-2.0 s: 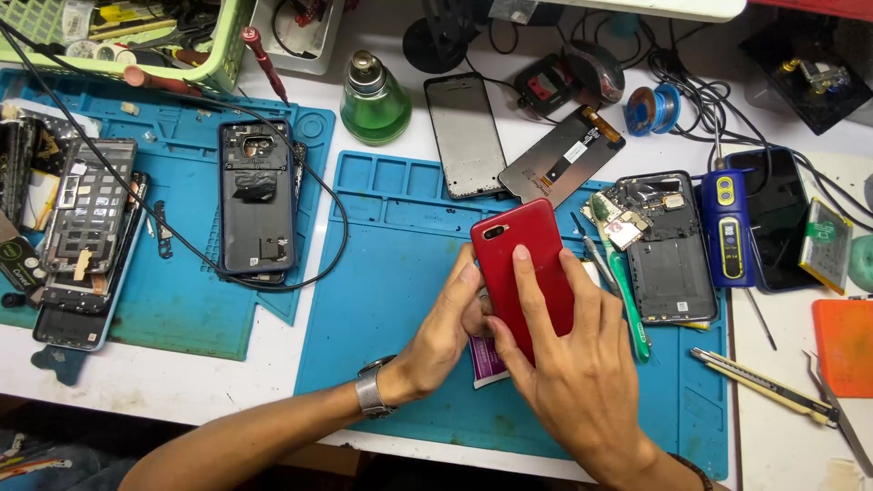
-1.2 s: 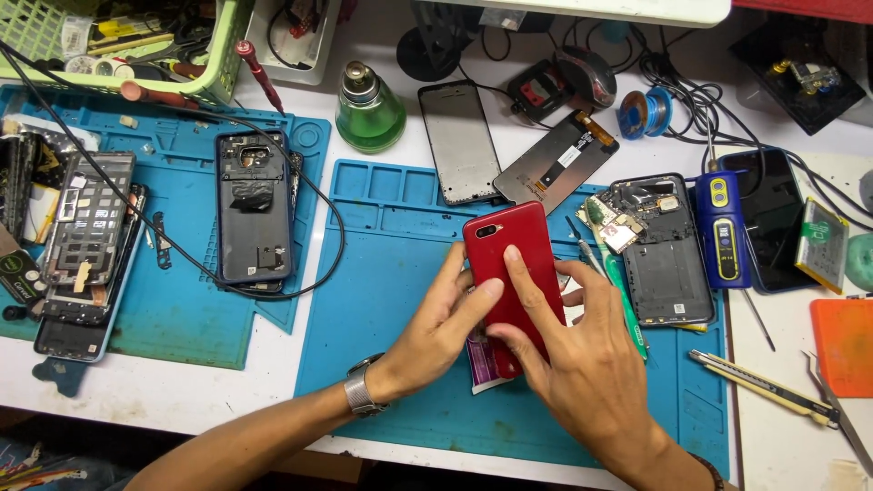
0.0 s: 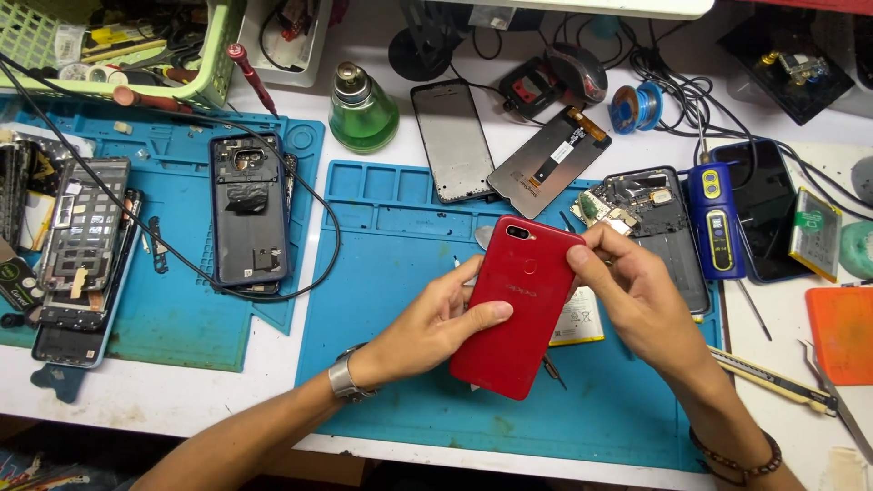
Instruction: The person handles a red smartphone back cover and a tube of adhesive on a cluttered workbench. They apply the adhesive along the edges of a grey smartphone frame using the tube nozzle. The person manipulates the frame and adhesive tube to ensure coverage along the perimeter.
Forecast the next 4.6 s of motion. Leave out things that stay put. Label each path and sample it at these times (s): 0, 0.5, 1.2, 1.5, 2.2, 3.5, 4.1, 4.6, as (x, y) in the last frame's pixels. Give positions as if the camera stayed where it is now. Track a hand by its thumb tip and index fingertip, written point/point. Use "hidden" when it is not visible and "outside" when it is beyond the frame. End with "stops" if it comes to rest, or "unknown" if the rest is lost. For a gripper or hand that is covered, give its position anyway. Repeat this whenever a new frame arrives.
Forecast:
red smartphone back cover: (517, 307) (477, 256) (483, 242) (533, 243) (520, 270) (372, 195) (374, 215) (372, 214)
left hand: (513, 307)/(528, 266) (473, 244)/(483, 217) (464, 241)/(470, 208) (451, 241)/(462, 196) (480, 286)/(491, 249) (361, 213)/(382, 171) (346, 238)/(382, 194) (509, 330)/(438, 336)
right hand: (567, 248)/(548, 260) (488, 351)/(506, 277) (516, 299)/(493, 288) (590, 267)/(587, 263) (562, 276)/(558, 281) (626, 228)/(621, 210) (730, 190)/(718, 177) outside

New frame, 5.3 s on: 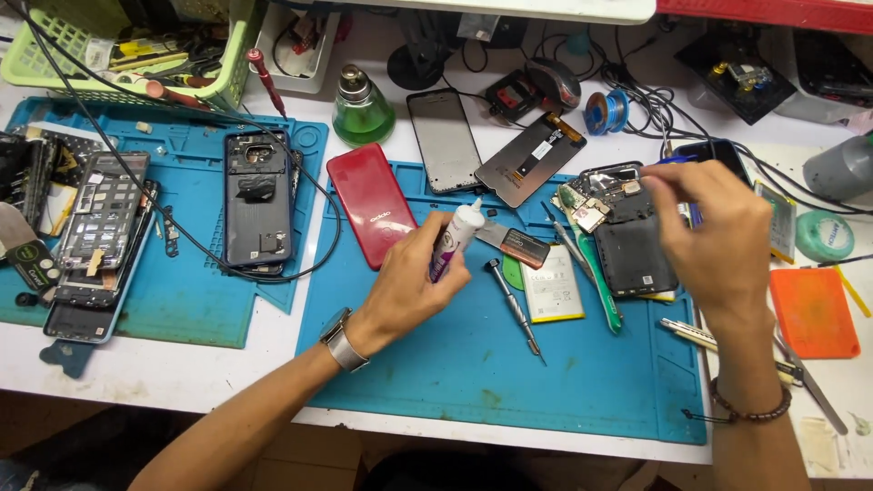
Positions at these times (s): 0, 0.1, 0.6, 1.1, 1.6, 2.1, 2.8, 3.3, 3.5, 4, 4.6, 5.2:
white and purple adhesive tube: (453, 241) (449, 238) (460, 264) (446, 234) (434, 234) (436, 236) (430, 236) (443, 260) stops
left hand: (464, 259)/(462, 235) (451, 262)/(457, 237) (477, 267)/(451, 257) (465, 239)/(456, 222) (458, 241)/(444, 227) (456, 244)/(447, 229) (453, 242)/(446, 228) (468, 270)/(467, 273) (469, 274)/(470, 277) stops
right hand: (647, 181)/(645, 173) (702, 167)/(692, 163) (754, 165)/(758, 214) (581, 229)/(579, 226) (499, 196)/(504, 191) (496, 197)/(501, 191) (491, 191)/(492, 176) (477, 200)/(468, 193) (480, 202)/(473, 196) (478, 211)/(482, 210) stops

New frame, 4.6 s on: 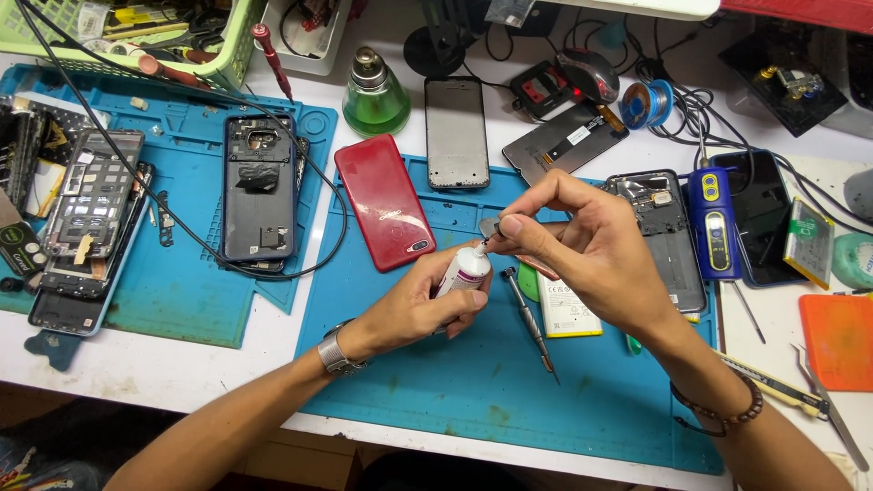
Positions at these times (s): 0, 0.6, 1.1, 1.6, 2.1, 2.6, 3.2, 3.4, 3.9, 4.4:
red smartphone back cover: (385, 202) (385, 202) (385, 202) (385, 202) (385, 202) (385, 202) (387, 200) (389, 190) (467, 258) (427, 199)
white and purple adhesive tube: (462, 278) (463, 279) (464, 280) (473, 294) (471, 283) (478, 235) (498, 143) stops
small black tube cap: (494, 232) (495, 233) (497, 235) (512, 225) (526, 215) (538, 206) (497, 184) stops
left hand: (489, 296)/(489, 293) (490, 298)/(485, 296) (490, 299)/(487, 298) (491, 312)/(503, 300) (495, 297)/(489, 289) (490, 284)/(480, 208) (409, 217)/(332, 136) (416, 208)/(375, 168) (481, 263)/(484, 242) (441, 213)/(398, 146)
right hand: (509, 229)/(510, 224) (510, 230)/(514, 225) (509, 232)/(514, 226) (486, 263)/(524, 291) (499, 261)/(529, 275) (543, 192)/(551, 242) (505, 209)/(497, 210) (503, 216)/(503, 210) (493, 213)/(491, 180) (463, 244)/(480, 246)

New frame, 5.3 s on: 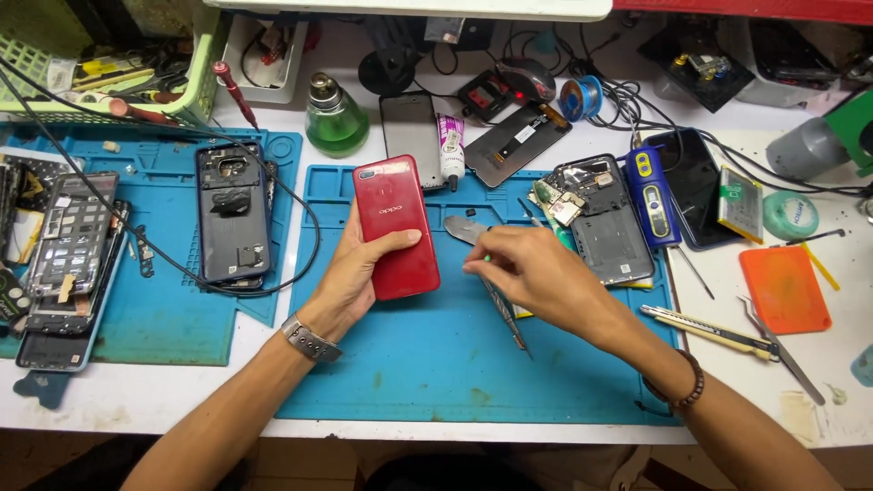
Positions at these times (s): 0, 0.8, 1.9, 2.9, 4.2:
red smartphone back cover: (396, 228) (349, 213) stops
white and purple adhesive tube: (452, 147) (452, 147) (452, 147) (462, 119) (556, 234)
left hand: (425, 239)/(390, 186) (366, 212)/(331, 182) (410, 182)/(379, 195) (467, 155)/(524, 131) (525, 189)/(512, 222)
right hand: (470, 269)/(473, 270) (646, 190)/(640, 187) (677, 166)/(678, 177) (611, 207)/(612, 202) (547, 249)/(564, 221)

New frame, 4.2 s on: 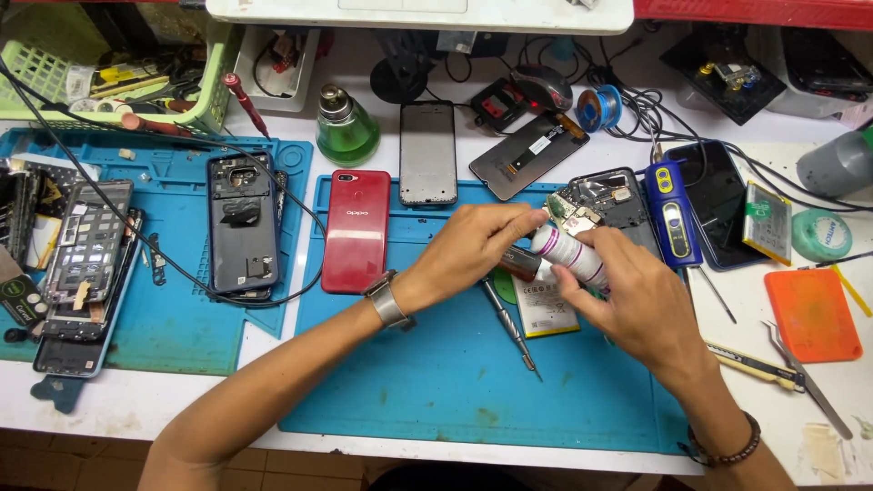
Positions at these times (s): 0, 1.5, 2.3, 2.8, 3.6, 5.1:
white and purple adhesive tube: (570, 255) (611, 247) (598, 236) (539, 258) (634, 212) (530, 318)
grey smartphone frame: (428, 153) (445, 136) (433, 277) (449, 350) (479, 281) (484, 357)
left hand: (538, 211)/(524, 243) (460, 172)/(409, 100) (424, 201)/(489, 227) (483, 291)/(498, 306) (441, 288)/(470, 226) (447, 343)/(496, 308)
right hand: (560, 271)/(579, 242) (584, 265)/(616, 225) (648, 244)/(595, 220) (504, 321)/(524, 284) (598, 239)/(622, 196) (536, 347)/(540, 303)

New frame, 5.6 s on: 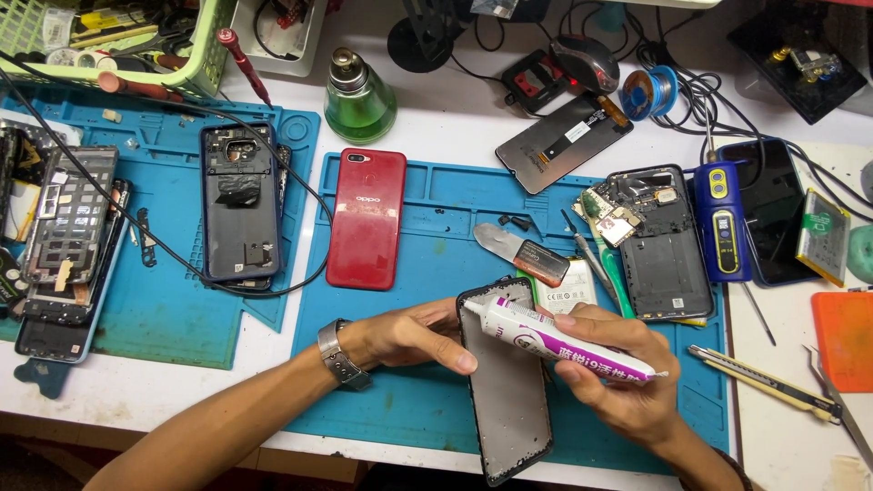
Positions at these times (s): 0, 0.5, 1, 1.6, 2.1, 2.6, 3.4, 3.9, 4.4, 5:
white and purple adhesive tube: (562, 344) (562, 342) (562, 340) (562, 341) (561, 340) (564, 340) (566, 339) (562, 343) (564, 343) (583, 338)
grey smartphone frame: (506, 382) (506, 382) (506, 382) (507, 382) (507, 381) (508, 381) (509, 381) (508, 382) (510, 380) (523, 350)
left hand: (466, 365)/(520, 323) (465, 364)/(519, 320) (466, 365)/(518, 321) (466, 363)/(520, 319) (467, 364)/(520, 318) (467, 365)/(519, 323) (468, 366)/(518, 323) (469, 366)/(522, 323) (469, 365)/(520, 320) (477, 367)/(515, 288)
right hand: (565, 374)/(571, 326) (566, 371)/(570, 327) (566, 368)/(572, 325) (566, 369)/(570, 329) (565, 369)/(570, 328) (567, 369)/(572, 328) (568, 368)/(573, 327) (564, 367)/(569, 328) (565, 367)/(572, 329) (580, 362)/(591, 322)

